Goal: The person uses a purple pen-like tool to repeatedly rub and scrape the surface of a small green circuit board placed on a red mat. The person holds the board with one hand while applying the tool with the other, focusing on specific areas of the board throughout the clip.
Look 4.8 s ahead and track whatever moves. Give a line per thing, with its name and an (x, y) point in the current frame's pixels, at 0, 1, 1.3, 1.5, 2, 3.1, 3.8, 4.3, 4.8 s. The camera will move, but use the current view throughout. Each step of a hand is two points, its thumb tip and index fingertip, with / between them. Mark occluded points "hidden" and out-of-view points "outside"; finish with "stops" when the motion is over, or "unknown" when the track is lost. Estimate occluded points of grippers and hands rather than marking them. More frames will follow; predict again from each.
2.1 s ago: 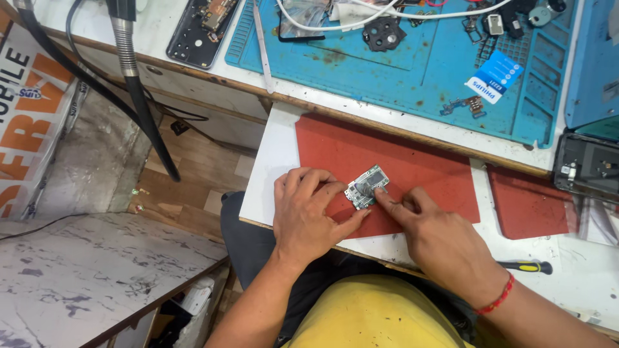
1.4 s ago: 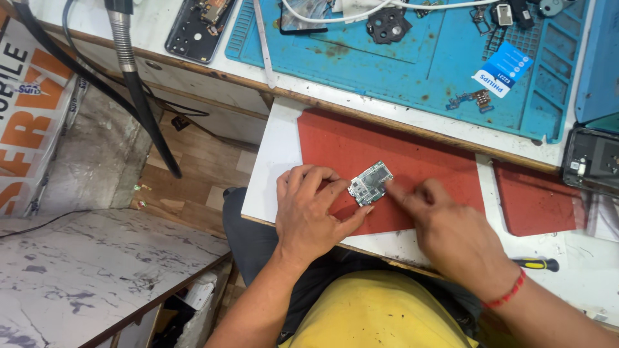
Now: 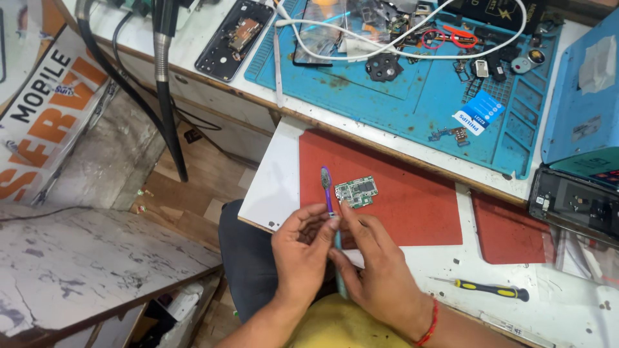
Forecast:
purple and teal toothbrush: (335, 228) (319, 235) (308, 223) (319, 228) (314, 231) (334, 222) (305, 221) (315, 222) (312, 227)
left hand: (335, 221)/(329, 205) (329, 244)/(333, 224) (315, 233)/(323, 212) (318, 238)/(326, 217) (320, 233)/(331, 211) (333, 236)/(333, 211) (306, 237)/(316, 211) (318, 237)/(327, 215) (311, 236)/(322, 214)
right hand: (336, 254)/(344, 202) (375, 205)/(373, 176) (362, 211)/(363, 181) (367, 209)/(363, 181) (372, 200)/(367, 179) (372, 201)/(368, 183) (366, 213)/(360, 183) (368, 209)/(360, 179) (374, 208)/(360, 182)

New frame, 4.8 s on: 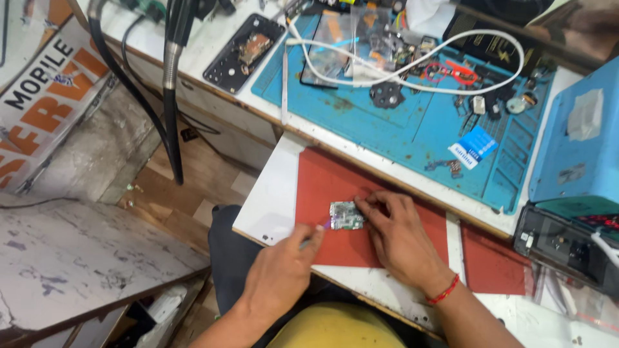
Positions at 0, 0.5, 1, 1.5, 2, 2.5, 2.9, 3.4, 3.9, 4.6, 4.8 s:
small green circuit board: (348, 215) (346, 215) (346, 214) (347, 214) (346, 210) (342, 208) (341, 207) (344, 207) (343, 209) (350, 209) (375, 209)
purple and teal toothbrush: (308, 241) (311, 249) (311, 250) (313, 245) (313, 242) (299, 234) (306, 239) (301, 232) (292, 228) (332, 237) (357, 242)
left hand: (305, 250)/(318, 228) (304, 255)/(321, 234) (307, 256)/(323, 233) (308, 253)/(323, 230) (307, 255)/(321, 229) (295, 250)/(311, 223) (302, 246)/(314, 222) (300, 246)/(315, 222) (299, 246)/(313, 224) (323, 247)/(325, 230) unknown
right hand: (370, 226)/(358, 199) (368, 221)/(358, 199) (363, 229)/(360, 200) (361, 228)/(359, 199) (359, 225)/(359, 197) (360, 224)/(356, 195) (358, 222)/(356, 194) (359, 221)/(361, 193) (358, 223)/(361, 195) (366, 238)/(366, 212) (360, 249)/(354, 235)

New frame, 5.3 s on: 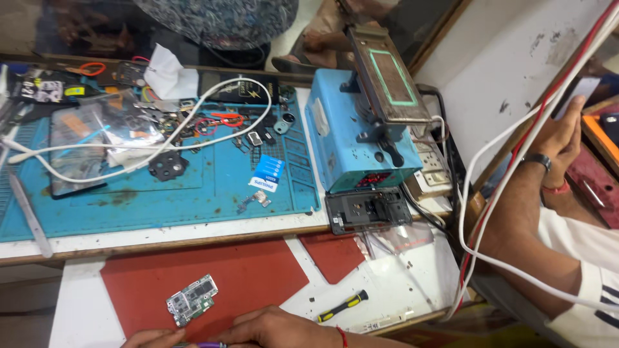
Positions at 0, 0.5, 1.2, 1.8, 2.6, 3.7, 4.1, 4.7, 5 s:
small green circuit board: (192, 300) (201, 290) (203, 289) (199, 289) (199, 290) (197, 290) (197, 289) (198, 291) (200, 295)
purple and teal toothbrush: (222, 345) (241, 317) (247, 302) (247, 282) (237, 295) (245, 283) (244, 295) (257, 262) (255, 259)
left hand: (176, 300)/(185, 286) (201, 311)/(172, 281) (208, 309)/(175, 300) (204, 308)/(172, 301) (203, 315)/(170, 306) (203, 314)/(170, 305) (203, 314)/(170, 302) (208, 314)/(172, 307) (75, 295)/(21, 289)
right hand: outside/(211, 347) (254, 332)/(220, 296) (256, 314)/(216, 287) (257, 289)/(226, 260) (251, 299)/(206, 282) (254, 286)/(216, 268) (250, 300)/(208, 290) (261, 264)/(248, 248) (259, 266)/(248, 250)

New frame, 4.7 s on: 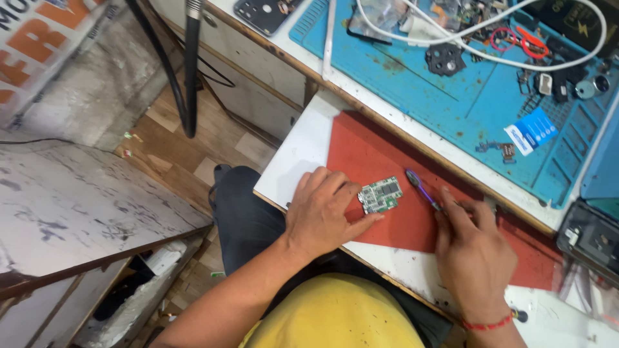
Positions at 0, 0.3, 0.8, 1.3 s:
purple and teal toothbrush: (443, 213) (442, 209) (451, 220) (471, 218)
black hot air gun with hose: hidden outside outside (365, 231)
left hand: (380, 219)/(358, 192) (319, 132)/(299, 103) outside (317, 230)/(319, 198)
right hand: (443, 217)/(443, 194) (439, 217)/(441, 196) (438, 214)/(457, 191) (383, 252)/(403, 220)

